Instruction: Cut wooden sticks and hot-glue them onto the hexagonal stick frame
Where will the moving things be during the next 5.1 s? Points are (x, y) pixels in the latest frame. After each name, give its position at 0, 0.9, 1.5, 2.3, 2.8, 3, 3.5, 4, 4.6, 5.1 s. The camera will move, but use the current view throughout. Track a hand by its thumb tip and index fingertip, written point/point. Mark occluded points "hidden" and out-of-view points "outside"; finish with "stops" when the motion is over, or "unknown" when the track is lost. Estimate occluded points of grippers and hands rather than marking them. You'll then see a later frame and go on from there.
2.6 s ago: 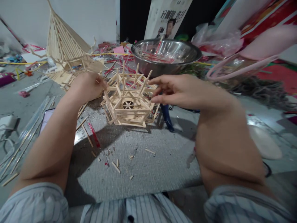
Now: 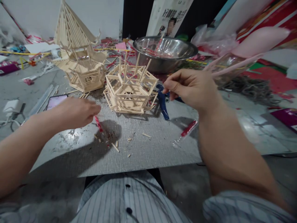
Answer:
blue-handled cutters: (162, 101) (162, 101) (162, 101) (162, 101) (162, 101) (162, 101) (162, 101) (162, 101) (163, 98) (171, 87)
long wooden stick: hidden (139, 86) (135, 84) (137, 84) (137, 83) (138, 83) (143, 83) (144, 83) (161, 139) (147, 110)
hexagonal stick frame: (131, 90) (131, 90) (131, 90) (131, 90) (131, 90) (131, 90) (131, 90) (131, 90) (131, 90) (127, 77)
left hand: (94, 112)/(94, 116) (130, 87)/(132, 86) (119, 87)/(119, 82) (121, 85)/(122, 81) (122, 81)/(123, 81) (128, 82)/(128, 85) (137, 83)/(135, 86) (138, 83)/(134, 89) (153, 134)/(151, 138) (142, 111)/(141, 116)
right hand: (163, 84)/(166, 85) (142, 86)/(141, 88) (150, 84)/(150, 87) (151, 85)/(150, 88) (149, 85)/(149, 88) (148, 84)/(148, 88) (149, 85)/(149, 88) (149, 85)/(149, 87) (159, 100)/(172, 102) (169, 94)/(171, 96)

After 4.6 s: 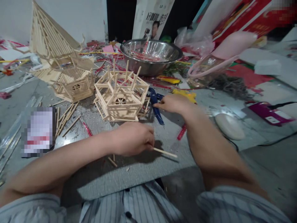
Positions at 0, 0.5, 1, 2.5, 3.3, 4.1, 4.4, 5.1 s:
blue-handled cutters: (155, 102) (162, 92) (199, 54) (152, 90) (144, 98) (144, 98) (143, 99) (141, 99)
long wooden stick: (160, 151) (141, 118) (142, 84) (139, 78) (144, 87) (145, 87) (145, 88) (144, 89)
hexagonal stick frame: (122, 96) (117, 86) (117, 83) stops
left hand: (151, 146)/(150, 150) (136, 119)/(136, 123) (140, 94)/(138, 98) (133, 85)/(131, 90) (138, 96)/(131, 100) (136, 98)/(134, 101) (133, 98)/(133, 101) (131, 97)/(134, 99)
right hand: (152, 104)/(164, 106) (160, 98)/(163, 101) (188, 79)/(190, 88) (149, 105)/(149, 86) (145, 111)/(141, 95) (143, 112)/(140, 101) (142, 111)/(141, 104) (140, 112)/(138, 98)

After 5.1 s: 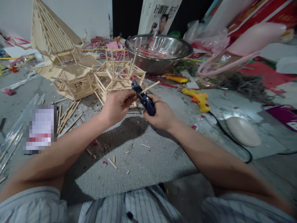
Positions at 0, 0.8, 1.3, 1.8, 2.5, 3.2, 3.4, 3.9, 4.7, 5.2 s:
blue-handled cutters: (145, 99) (144, 100) (145, 99) (145, 99) (163, 92) (171, 96) stops
long wooden stick: (148, 89) (146, 89) (149, 90) (148, 89) (145, 96) (145, 104) (144, 104) (142, 113) (143, 116) (143, 109)
left hand: (134, 97)/(137, 99) (133, 96)/(134, 101) (135, 97)/(138, 99) (135, 97)/(136, 97) (136, 101)/(132, 111) (136, 106)/(135, 112) (134, 106)/(135, 111) (139, 115)/(133, 121) (143, 124)/(139, 129) (137, 111)/(141, 106)
right hand: (143, 112)/(141, 98) (143, 112)/(143, 104) (145, 115)/(140, 95) (147, 118)/(138, 97) (156, 99)/(170, 88) (141, 104)/(145, 105) (142, 105)/(147, 105) (145, 115)/(145, 119) (143, 117)/(143, 122) (144, 108)/(144, 108)

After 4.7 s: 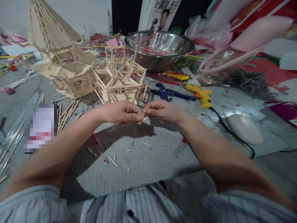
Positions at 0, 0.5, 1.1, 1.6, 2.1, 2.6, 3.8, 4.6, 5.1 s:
long wooden stick: (143, 114) (144, 107) (121, 75) (118, 77) (121, 77) (123, 76) (123, 77) (121, 76) (121, 76)
left hand: (143, 121)/(140, 127) (137, 109)/(142, 104) (102, 72)/(103, 72) (106, 79)/(109, 79) (112, 81)/(116, 78) (111, 82)/(119, 79) (114, 78)/(117, 78) stops
right hand: (143, 115)/(144, 120) (145, 106)/(144, 106) (130, 76)/(132, 77) (126, 78)/(127, 79) (125, 77)/(129, 78) (130, 77)/(132, 75) (127, 76)/(127, 74) (124, 75)/(125, 76) (123, 75)/(126, 76)

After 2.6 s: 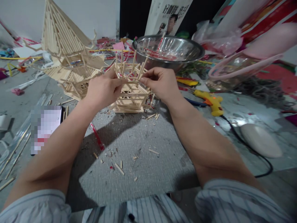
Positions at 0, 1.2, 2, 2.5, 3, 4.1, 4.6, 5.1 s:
short wooden stick: (152, 116) (152, 116) (152, 116) (152, 116) (152, 116) (152, 116) (151, 117) (144, 88)
left hand: (120, 86)/(128, 84) (124, 82)/(126, 82) (123, 81)/(126, 82) (122, 81)/(126, 80) (115, 80)/(120, 79) (124, 84)/(124, 81) (125, 81)/(125, 84) (131, 122)/(130, 125)
right hand: (140, 81)/(141, 79) (137, 81)/(136, 78) (133, 79)/(134, 80) (132, 80)/(135, 80) (132, 82)/(136, 80) (155, 114)/(154, 114) (155, 116)/(155, 118) (150, 90)/(147, 89)

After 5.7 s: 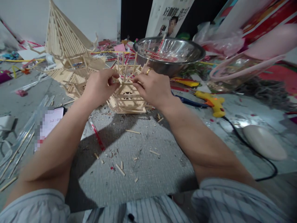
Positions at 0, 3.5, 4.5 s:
yellow hot glue gun: (213, 102) hidden (166, 68)
short wooden stick: (126, 81) (119, 68) (117, 77)
left hand: (117, 84)/(118, 80) (115, 68)/(114, 67) (113, 69)/(112, 71)

